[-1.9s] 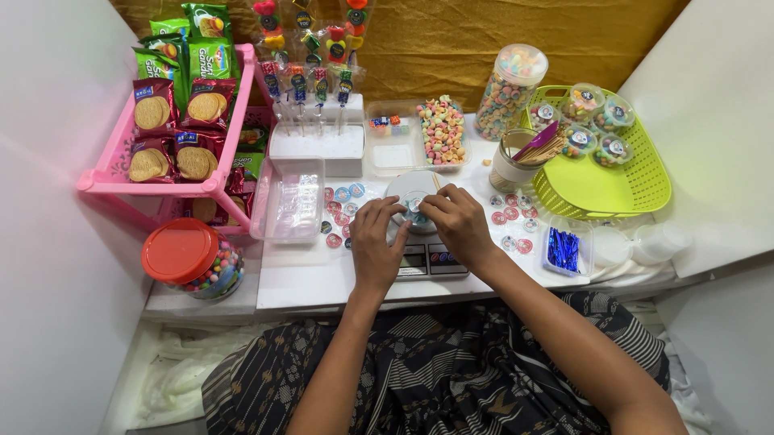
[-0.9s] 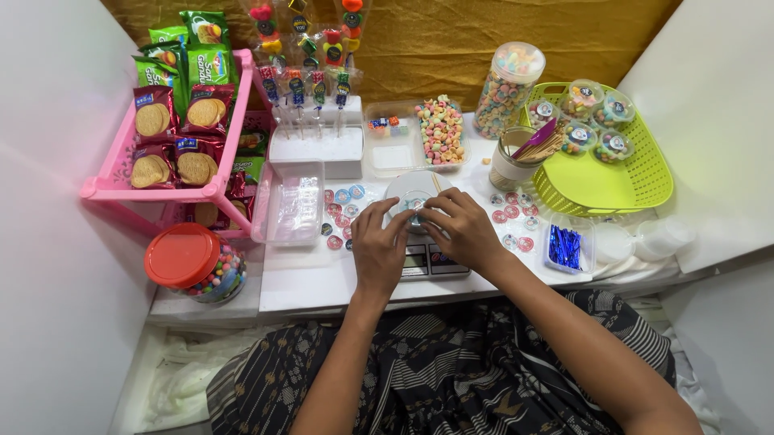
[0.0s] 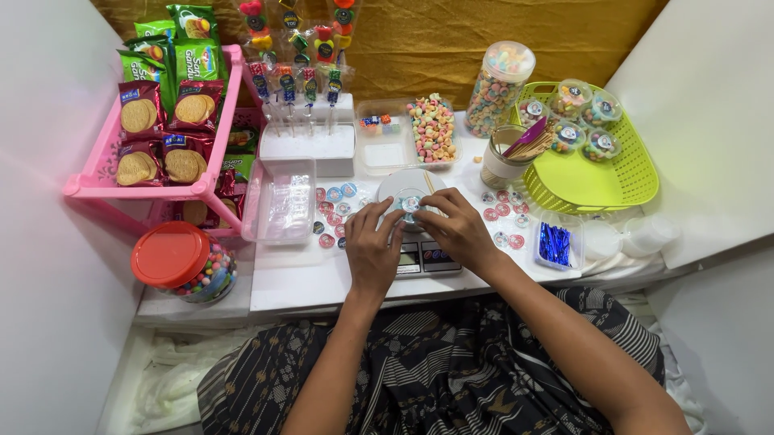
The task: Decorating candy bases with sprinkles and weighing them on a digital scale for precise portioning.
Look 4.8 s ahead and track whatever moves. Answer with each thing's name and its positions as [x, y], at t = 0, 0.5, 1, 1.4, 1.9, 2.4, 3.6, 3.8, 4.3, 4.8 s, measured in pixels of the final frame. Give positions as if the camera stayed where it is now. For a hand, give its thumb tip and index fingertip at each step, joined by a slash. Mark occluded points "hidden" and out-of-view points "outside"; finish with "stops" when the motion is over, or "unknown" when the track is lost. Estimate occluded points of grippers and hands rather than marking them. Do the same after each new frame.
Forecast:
small lidded candy cup with blue label: [410, 209] [415, 210] [416, 211] [413, 209] [425, 203] [583, 132] [550, 161] stops
left hand: [404, 220]/[404, 212] [407, 222]/[409, 211] [409, 224]/[412, 212] [408, 224]/[411, 213] [413, 227]/[407, 206] [410, 233]/[410, 211] [410, 231]/[417, 221] [409, 231]/[416, 222] [400, 228]/[409, 222] [398, 227]/[407, 225]
right hand: [419, 217]/[415, 214] [448, 213]/[455, 206] [449, 202]/[451, 193] [419, 229]/[421, 208] [428, 220]/[438, 210] [578, 155]/[600, 145] [552, 177]/[555, 166] [550, 177]/[555, 165] [559, 141]/[560, 133] [522, 154]/[524, 155]

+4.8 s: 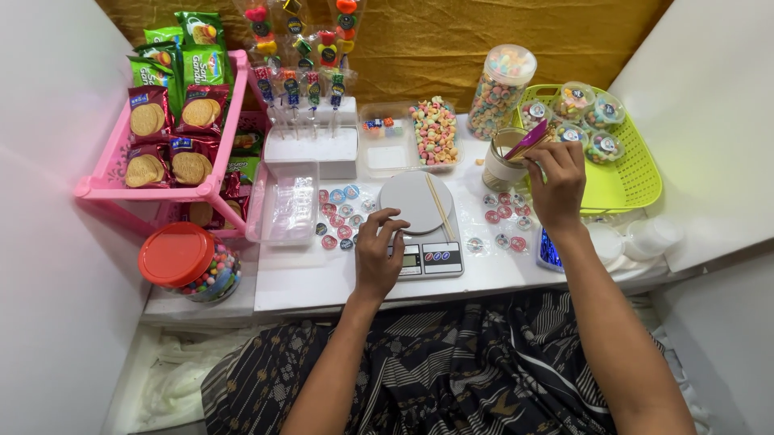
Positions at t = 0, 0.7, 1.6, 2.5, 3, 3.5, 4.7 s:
wooden skewer: [439, 208] [433, 198] [426, 202] [404, 223] stops
empty clear plastic cup with hinged lid: hidden hidden hidden hidden hidden [662, 216] [406, 234]
left hand: [399, 229]/[408, 227] [396, 228]/[405, 226] [403, 231]/[409, 221] [408, 238]/[414, 219] [411, 242]/[415, 219] [411, 241]/[415, 216] [426, 258]/[410, 208]
right hand: [523, 156]/[525, 157] [438, 238]/[438, 218] [440, 230]/[436, 222] [644, 215]/[666, 213] [668, 216]/[677, 216] [705, 177]/[696, 164] [421, 244]/[436, 207]

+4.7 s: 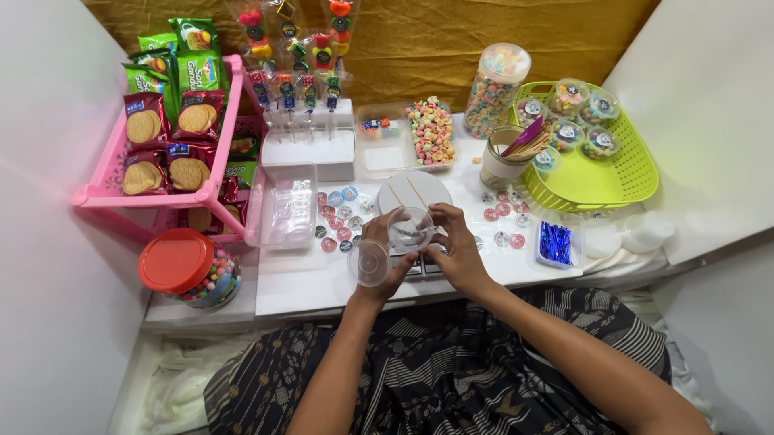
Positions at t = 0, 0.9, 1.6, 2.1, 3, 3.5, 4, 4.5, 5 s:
wooden skewer: [417, 195] [417, 195] [435, 207] [451, 198] [466, 213] hidden hidden hidden [465, 208]
wooden skewer: [397, 197] [397, 197] [397, 197] [397, 197] [397, 197] [389, 228] [405, 240] [526, 205] [488, 211]
empty clear plastic cup with hinged lid: [402, 236] [402, 205] [408, 208] [405, 207] [403, 209] [406, 209] [417, 204] stops
left hand: [422, 258]/[404, 210] [379, 221]/[357, 198] [379, 220]/[362, 198] [378, 217]/[369, 200] [374, 218]/[368, 204] [373, 216]/[368, 203] [381, 219]/[379, 206] [399, 232]/[384, 196] [406, 233]/[389, 197]
right hand: [417, 245]/[431, 208] [422, 215]/[426, 210] [446, 229]/[450, 210] [459, 235]/[438, 224] [467, 206]/[468, 216] [424, 250]/[406, 241] [427, 249]/[417, 252] [525, 188]/[516, 198] [488, 197]/[480, 205]

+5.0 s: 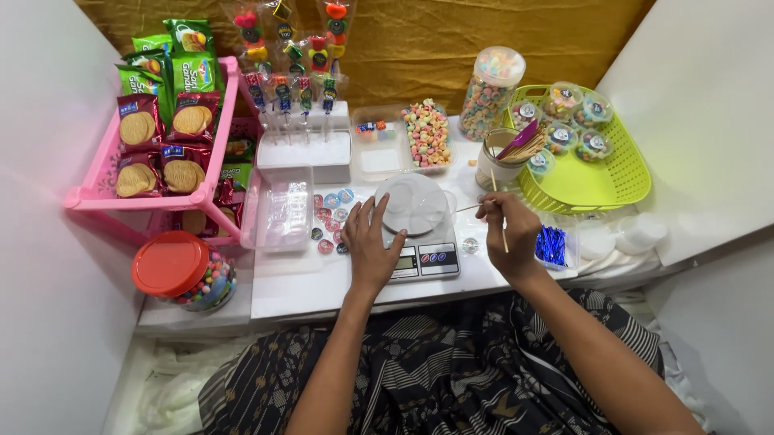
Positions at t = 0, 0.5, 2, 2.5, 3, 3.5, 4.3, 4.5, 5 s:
wooden skewer: [470, 208] [469, 197] [483, 206] [465, 239] [445, 242] [446, 231] [453, 241] [469, 219] [475, 175]
wooden skewer: [498, 211] [496, 208] [506, 206] [504, 238] [485, 225] [469, 221] [459, 236] [473, 215] [480, 180]
left hand: [405, 231]/[388, 195] [429, 246]/[439, 213] [397, 214]/[404, 185] [463, 248]/[464, 243] [446, 245]/[448, 244] [439, 256]/[442, 256] [426, 259]/[437, 264] [406, 233]/[409, 226] [376, 240]/[361, 196]
right hand: [489, 196]/[480, 205] [485, 199]/[475, 202] [489, 193]/[482, 202] [465, 214]/[460, 226] [456, 218]/[450, 224] [460, 224]/[439, 213] [447, 242]/[433, 240] [462, 218]/[451, 216] [477, 174]/[467, 171]

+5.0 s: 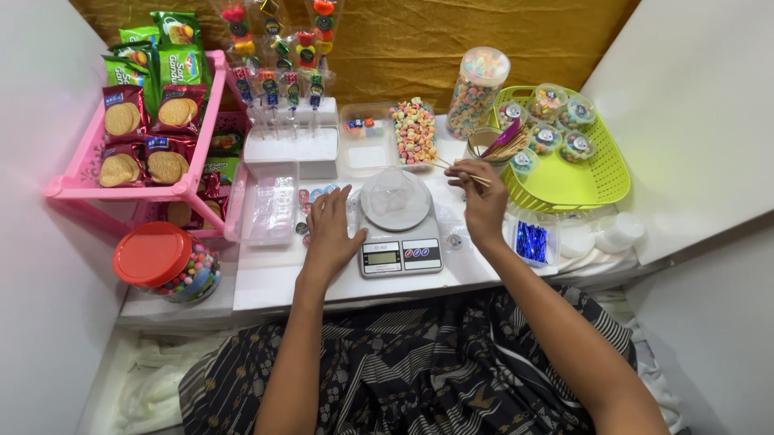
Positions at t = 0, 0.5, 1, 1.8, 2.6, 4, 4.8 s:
wooden skewer: [463, 176] [453, 168] stops
left hand: [362, 235]/[348, 191] [359, 230]/[353, 187] [360, 220]/[354, 183] [354, 205]/[351, 180] [353, 202]/[350, 182] [355, 207]/[350, 186] [356, 208]/[352, 187]
right hand: [461, 170]/[451, 167] [449, 159]/[438, 162] [443, 163]/[436, 159] [446, 160]/[435, 159] [448, 162]/[438, 157] [441, 160]/[433, 161] [446, 162]/[439, 157]

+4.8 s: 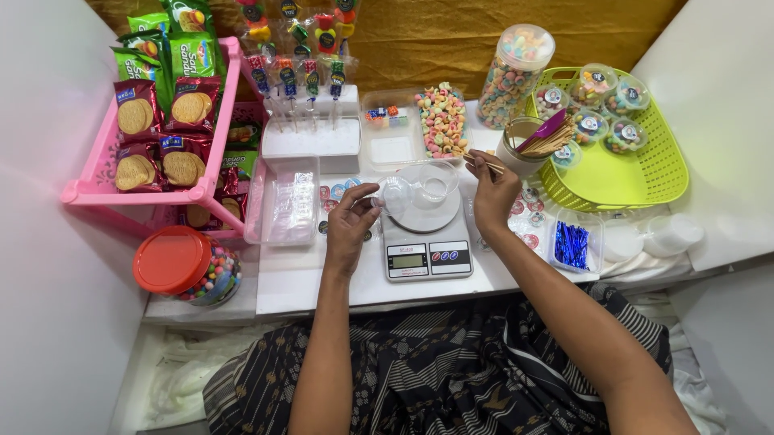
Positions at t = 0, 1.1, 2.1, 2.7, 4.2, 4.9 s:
wooden skewer: [483, 162] [480, 160] [586, 119] hidden hidden hidden
wooden skewer: [484, 166] [481, 164] [589, 122] hidden hidden hidden
purple plastic spoon: [545, 129] [545, 129] [545, 129] [542, 131] [477, 181] [489, 152]
right hand: [480, 157]/[471, 151] [475, 154]/[465, 151] [582, 104]/[577, 114] [573, 131]/[551, 113] [472, 192]/[480, 176] [497, 164]/[483, 142]

